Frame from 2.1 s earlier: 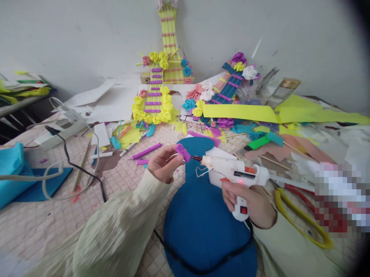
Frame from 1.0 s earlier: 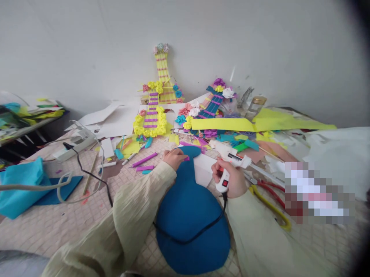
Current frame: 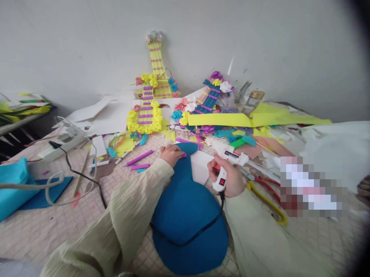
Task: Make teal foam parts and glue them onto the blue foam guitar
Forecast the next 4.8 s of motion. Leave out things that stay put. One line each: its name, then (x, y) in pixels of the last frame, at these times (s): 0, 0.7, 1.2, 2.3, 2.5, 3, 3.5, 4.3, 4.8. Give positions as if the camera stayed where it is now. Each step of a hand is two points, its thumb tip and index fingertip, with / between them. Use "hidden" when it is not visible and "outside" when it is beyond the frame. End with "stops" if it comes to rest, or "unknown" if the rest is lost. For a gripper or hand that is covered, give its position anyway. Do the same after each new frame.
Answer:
left hand: (182, 156)/(184, 155) (183, 156)/(185, 155) (183, 156)/(185, 156) (185, 164)/(185, 159) (184, 165)/(185, 159) (184, 166)/(185, 159) (183, 168)/(186, 159) unknown

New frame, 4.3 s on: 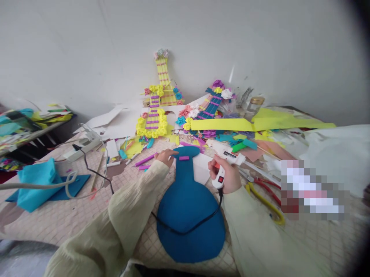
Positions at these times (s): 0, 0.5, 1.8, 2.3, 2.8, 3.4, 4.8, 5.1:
white hot glue gun: (224, 155) (224, 155) (223, 156) (216, 162) (212, 164) (216, 163) (222, 160) (222, 157)
short teal foam strip: hidden hidden (145, 181) (145, 181) (145, 181) (145, 181) (199, 204) (185, 169)
right hand: (215, 157)/(214, 165) (215, 156)/(214, 166) (214, 157)/(213, 166) (208, 164)/(205, 173) (206, 165)/(203, 175) (213, 164)/(210, 173) (220, 158)/(216, 165) (219, 158)/(216, 165)

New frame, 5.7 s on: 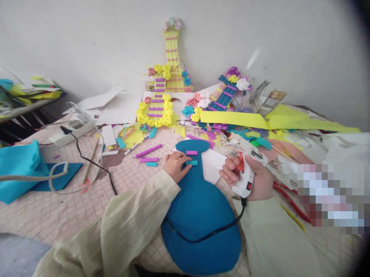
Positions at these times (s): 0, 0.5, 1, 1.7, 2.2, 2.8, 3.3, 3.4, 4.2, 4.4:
white hot glue gun: (249, 157) (247, 157) (246, 158) (244, 158) (249, 159) (250, 158) (247, 157) (248, 157) (235, 168) (234, 170)
short teal foam strip: (192, 163) (193, 164) (192, 164) (193, 164) (193, 164) (193, 163) (195, 161) (196, 157) (188, 152) (189, 154)
left hand: (191, 166)/(192, 161) (192, 166)/(193, 162) (192, 166)/(193, 162) (187, 164)/(187, 157) (192, 165)/(195, 162) (192, 166)/(194, 161) (194, 162)/(195, 161) (193, 158)/(195, 155) (189, 155)/(191, 147) (189, 157)/(190, 147)
right hand: (245, 158)/(240, 166) (244, 158)/(238, 167) (243, 158)/(238, 167) (241, 158)/(236, 167) (245, 157)/(240, 166) (244, 157)/(239, 166) (243, 157)/(236, 165) (243, 157)/(236, 165) (224, 175)/(219, 186) (223, 177)/(220, 187)

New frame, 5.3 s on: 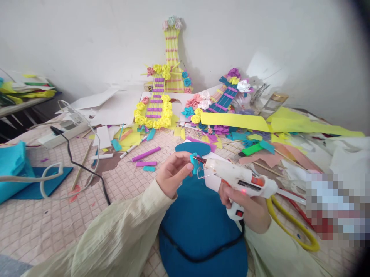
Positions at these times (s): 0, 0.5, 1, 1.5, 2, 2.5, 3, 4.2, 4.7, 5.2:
white hot glue gun: (238, 178) (238, 178) (236, 179) (236, 178) (236, 178) (235, 178) (235, 177) (236, 173) (257, 164) (258, 164)
short teal foam strip: (195, 163) (194, 162) (192, 161) (191, 160) (190, 159) (188, 157) (186, 155) (180, 150) (196, 162) (195, 166)
left hand: (193, 166)/(190, 158) (191, 165)/(189, 157) (191, 164)/(187, 156) (190, 163)/(186, 155) (189, 162)/(185, 155) (187, 161)/(183, 153) (185, 160)/(181, 151) (178, 155)/(174, 148) (194, 165)/(197, 163) (195, 167)/(198, 169)
right hand: (224, 187)/(227, 202) (225, 185)/(229, 202) (223, 186)/(229, 203) (223, 186)/(229, 203) (222, 186)/(230, 206) (222, 187)/(230, 208) (222, 188)/(230, 208) (223, 179)/(232, 201) (244, 164)/(243, 179) (244, 165)/(244, 181)

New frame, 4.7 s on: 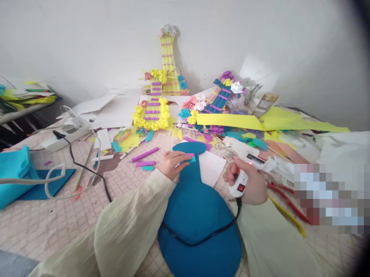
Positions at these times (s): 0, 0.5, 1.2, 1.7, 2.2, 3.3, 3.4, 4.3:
left hand: (190, 163)/(193, 161) (191, 165)/(194, 166) (192, 166)/(195, 167) (191, 167)/(194, 168) (191, 167)/(193, 168) (184, 165)/(193, 164) (187, 168)/(195, 167) (185, 174)/(195, 169)

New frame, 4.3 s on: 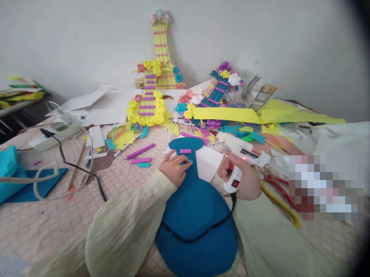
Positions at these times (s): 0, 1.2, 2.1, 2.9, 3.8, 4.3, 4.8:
short teal foam strip: (144, 165) (145, 165) (188, 177) (188, 177) (190, 179) (163, 164) (152, 167)
left hand: (182, 170)/(192, 164) (142, 166)/(143, 165) (187, 178)/(188, 176) (187, 178)/(189, 177) (187, 177)/(193, 178) (162, 168)/(169, 160) (143, 158)/(143, 158)

